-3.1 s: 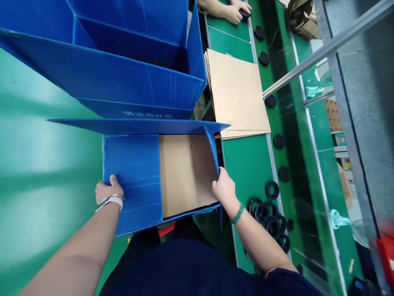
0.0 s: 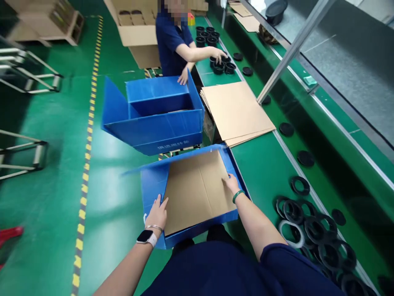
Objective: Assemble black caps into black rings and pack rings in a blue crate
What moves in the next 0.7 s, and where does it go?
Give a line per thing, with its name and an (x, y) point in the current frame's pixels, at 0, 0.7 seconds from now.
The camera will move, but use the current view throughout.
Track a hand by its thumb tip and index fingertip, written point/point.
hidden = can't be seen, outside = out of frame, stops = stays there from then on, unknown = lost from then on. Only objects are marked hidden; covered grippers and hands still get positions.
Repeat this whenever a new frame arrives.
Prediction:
blue corrugated plastic crate: (185, 197) (169, 205)
left hand: (160, 210)/(165, 198) (122, 218)/(115, 211)

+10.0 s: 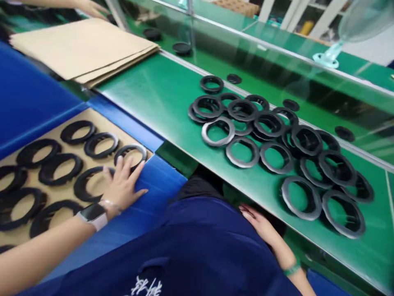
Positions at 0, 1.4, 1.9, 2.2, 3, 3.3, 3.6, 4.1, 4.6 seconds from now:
black plastic ring: (212, 84) (212, 84) (212, 84) (212, 84) (211, 79) (225, 52) (281, 156) (261, 171) (256, 170)
round black cap: (234, 79) (240, 62) outside outside outside stops
round black cap: (291, 104) (291, 104) (291, 104) (291, 104) (284, 94) (321, 95) (334, 144) (275, 170) (265, 170)
left hand: (148, 182)/(145, 162) (194, 126)/(189, 104) unknown
right hand: (243, 213)/(239, 204) (239, 64)/(239, 64) (393, 135)/(391, 135) (388, 169)/(383, 171) (286, 92)/(285, 92) (331, 89)/(327, 93) (360, 138)/(353, 139) (295, 175)/(289, 173) (279, 173)/(273, 172)

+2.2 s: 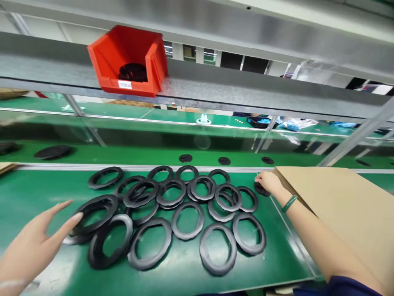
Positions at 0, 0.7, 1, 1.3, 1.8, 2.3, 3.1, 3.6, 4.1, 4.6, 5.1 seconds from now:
black plastic ring: (105, 178) (106, 179) (99, 166) (177, 237) (181, 254) (178, 256) (179, 256) (179, 256) (179, 257) (180, 265) (178, 263)
round black cap: (185, 158) (182, 158) (188, 164) (197, 207) (182, 253) (174, 258) (177, 258) (178, 257) (179, 258) (179, 267) (177, 267)
right hand: (254, 179)/(253, 181) (183, 157)/(183, 157) (189, 163)/(191, 163) (200, 202)/(200, 202) (190, 254)/(187, 253) (180, 260)/(178, 260) (181, 259)/(181, 260) (181, 259)/(180, 261) (182, 261)/(175, 250) (184, 246)/(186, 240) (179, 263)/(181, 243)

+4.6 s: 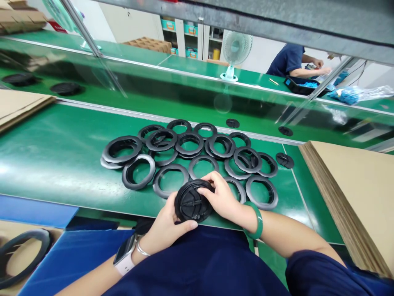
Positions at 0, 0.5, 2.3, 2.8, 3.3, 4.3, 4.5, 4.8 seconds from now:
black plastic ring: (171, 181) (171, 181) (180, 195) (188, 196) stops
round black cap: (232, 123) (232, 123) (219, 117) (186, 190) (185, 196) (186, 197) (186, 197) (183, 199)
left hand: (194, 220)/(186, 192) (188, 204)/(185, 194) (173, 210)/(180, 189) (185, 213)/(184, 200) (185, 212)/(180, 195) (185, 212)/(181, 196) (185, 214)/(181, 197) (183, 217)/(177, 195)
right hand: (200, 189)/(202, 185) (195, 199)/(198, 186) (222, 119)/(222, 118) (193, 188)/(192, 188) (188, 198)/(187, 199) (192, 199)/(184, 190) (190, 200)/(184, 191) (194, 189)/(192, 177)

